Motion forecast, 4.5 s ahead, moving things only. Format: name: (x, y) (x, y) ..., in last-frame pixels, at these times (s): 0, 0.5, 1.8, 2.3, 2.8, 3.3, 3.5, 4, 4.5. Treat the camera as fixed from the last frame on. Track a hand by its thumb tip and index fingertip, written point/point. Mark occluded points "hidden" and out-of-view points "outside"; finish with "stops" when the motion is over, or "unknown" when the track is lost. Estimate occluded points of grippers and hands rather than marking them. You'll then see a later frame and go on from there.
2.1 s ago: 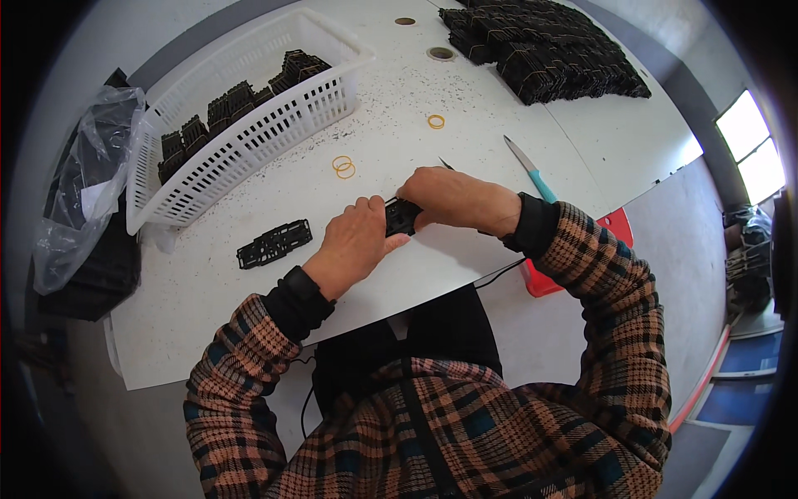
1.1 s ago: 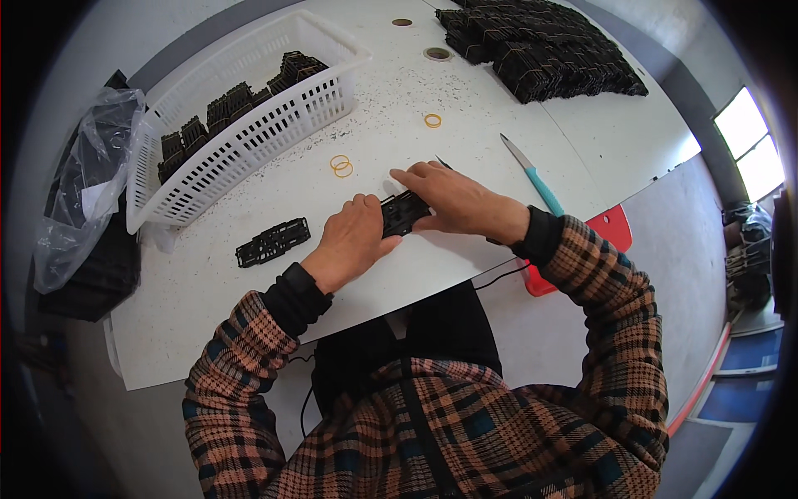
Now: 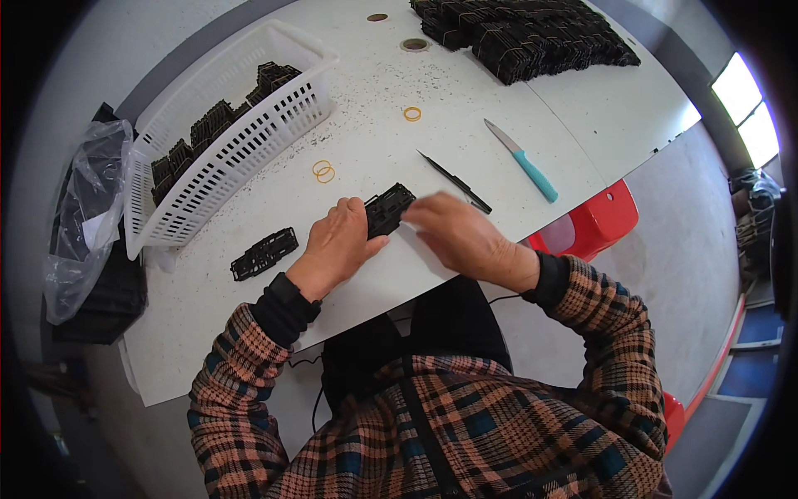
black plastic frame: (264, 253) (264, 253) (272, 247) (261, 252) (345, 310) (388, 291) (401, 284) (404, 290) (387, 353)
left hand: (381, 240)/(354, 217) (386, 243)/(359, 217) (278, 262)/(264, 231) (262, 276)/(244, 253) (344, 334)/(323, 294) (363, 323)/(341, 285) (363, 315)/(344, 281) (346, 308)/(340, 285) (392, 329)/(398, 301)
right hand: (424, 244)/(403, 216) (392, 240)/(374, 198) (402, 249)/(375, 193) (386, 319)/(372, 257) (376, 300)/(365, 272) (433, 270)/(423, 254) (445, 266)/(435, 247) (447, 269)/(438, 246) (405, 302)/(387, 285)

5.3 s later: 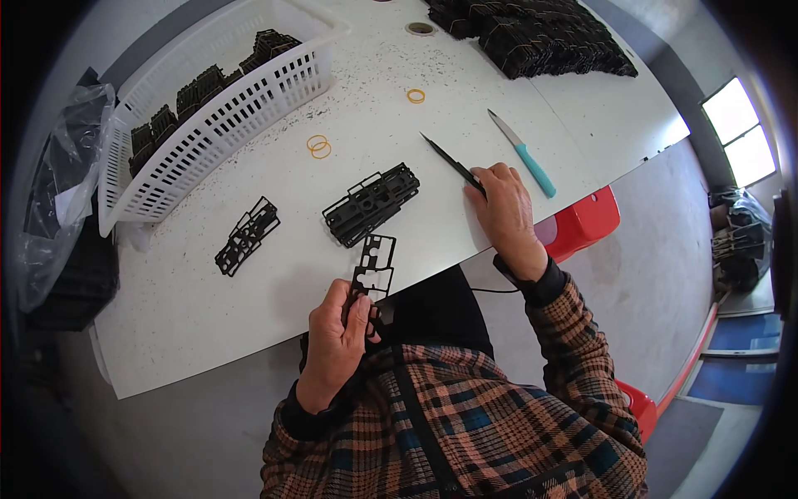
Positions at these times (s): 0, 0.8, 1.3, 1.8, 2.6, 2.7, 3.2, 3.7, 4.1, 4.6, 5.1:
black plastic frame: (370, 277) (385, 267) (394, 256) (399, 254) (402, 254) (404, 253) (406, 250) (404, 251) (404, 250) (404, 249) hidden
black craft knife: (458, 167) (480, 220) (451, 254) (434, 243) (429, 241) (431, 240) (431, 241) (428, 240) (426, 239) (429, 238) (432, 240)
left hand: (368, 295)/(366, 307) (388, 287)/(372, 280) (389, 280)/(377, 273) (391, 281)/(383, 277) (390, 281)/(385, 277) (390, 281)/(385, 276) (389, 281)/(385, 272) (386, 285)/(384, 274) (392, 277)/(382, 273) (386, 281)/(385, 273) unknown
right hand: (475, 186)/(479, 170) (484, 248)/(473, 243) (472, 277)/(463, 248) (474, 276)/(446, 242) (477, 279)/(443, 237) (477, 278)/(444, 235) (471, 273)/(444, 235) (471, 274)/(441, 235) (468, 275)/(440, 235) (471, 273)/(442, 237) (472, 271)/(447, 238)

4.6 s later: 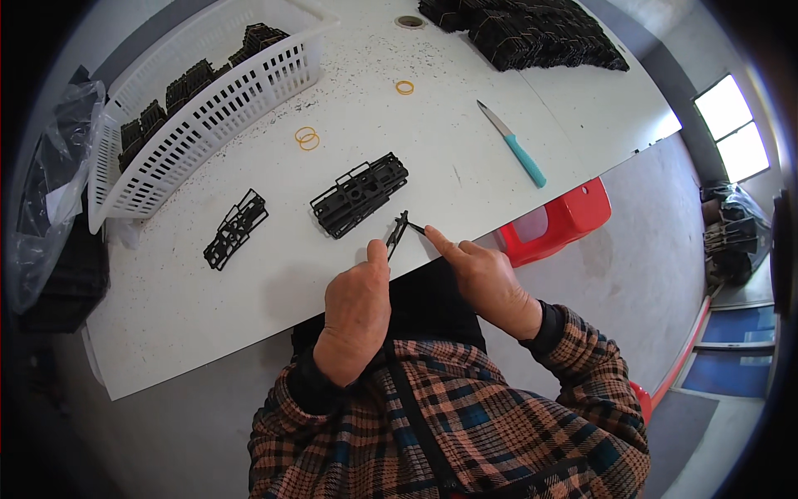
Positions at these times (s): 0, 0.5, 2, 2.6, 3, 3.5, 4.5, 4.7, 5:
black plastic frame: (394, 240) hidden (379, 242) (376, 233) (379, 241) (377, 245) (368, 250) stops
black craft knife: (419, 228) (422, 230) (407, 257) (398, 260) (390, 265) stops
right hand: (462, 263)/(432, 227) (462, 261)/(437, 228) (438, 285)/(422, 256) (433, 298)/(416, 259) (426, 314)/(406, 265) (428, 314)/(405, 265) (427, 309)/(399, 263) stops

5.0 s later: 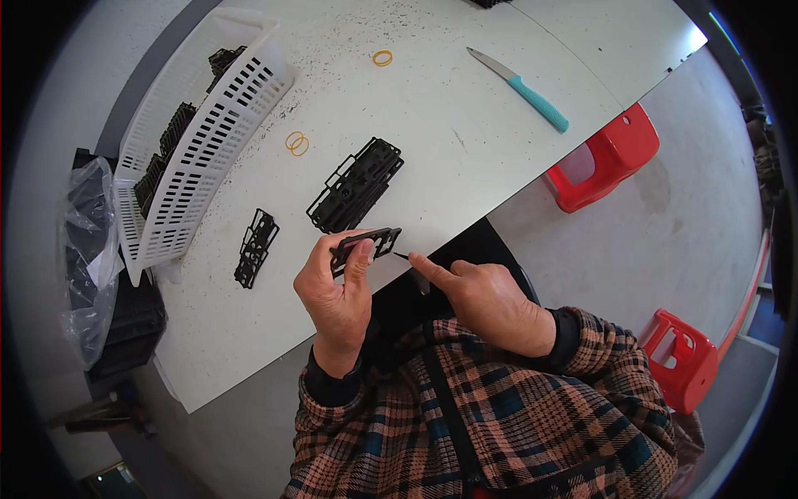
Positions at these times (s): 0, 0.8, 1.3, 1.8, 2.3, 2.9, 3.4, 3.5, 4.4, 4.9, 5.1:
left hand: (365, 237)/(360, 237) (359, 238)/(355, 242) stops
right hand: (457, 288)/(416, 253) (454, 298)/(408, 258) (455, 289)/(410, 251) (456, 296)/(415, 259) (458, 294)/(414, 257) (451, 295)/(409, 258) (451, 294)/(399, 258) (451, 293)/(401, 259) (453, 283)/(412, 253) stops

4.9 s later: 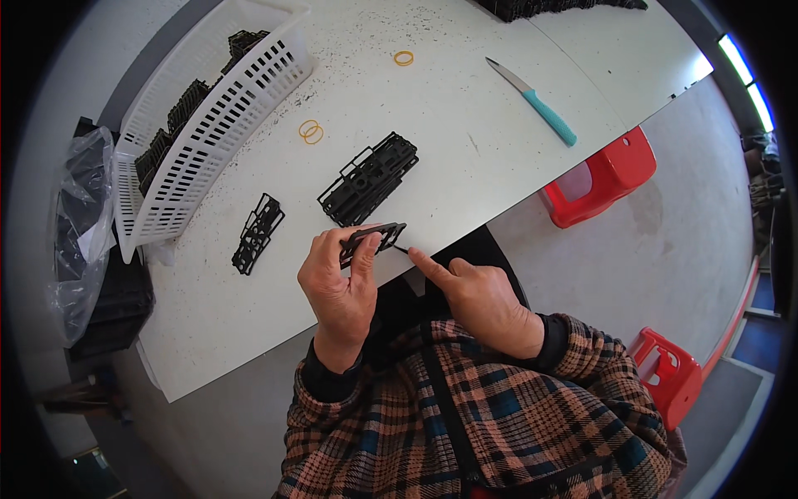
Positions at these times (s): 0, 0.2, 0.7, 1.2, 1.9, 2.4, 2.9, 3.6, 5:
black plastic frame: (372, 243) (372, 244) (371, 241) (360, 241) (369, 245) (375, 246) (377, 248) (334, 254) (380, 249)
black craft knife: (403, 249) (406, 252) (409, 254) (413, 249) (405, 250) (402, 255) (406, 257) (472, 163) (479, 140)
left hand: (376, 233)/(365, 232) (374, 232)/(363, 234) (375, 231)/(366, 232) (355, 229)/(350, 237) (370, 236)/(361, 237) (378, 241)/(371, 235) (383, 245)/(375, 239) (303, 253)/(311, 253) (304, 287)/(308, 273)
right hand: (455, 285)/(417, 250) (457, 288)/(418, 251) (463, 290)/(422, 253) (459, 283)/(428, 245) (458, 274)/(418, 243) (458, 282)/(415, 253) (457, 287)/(419, 254) (504, 212)/(484, 170) (365, 270)/(367, 287)

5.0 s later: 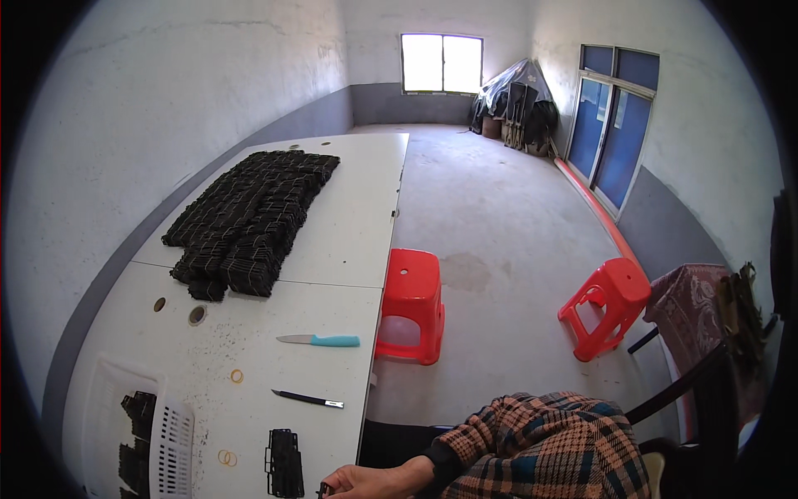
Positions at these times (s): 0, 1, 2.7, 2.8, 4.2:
black craft knife: (309, 399) (309, 399) (347, 478) (348, 478) (288, 394)
left hand: outside outside (309, 494)/(307, 498) (309, 493)/(307, 498) outside
right hand: outside outside (387, 459)/(359, 459) (389, 462)/(360, 463) (318, 395)/(296, 386)

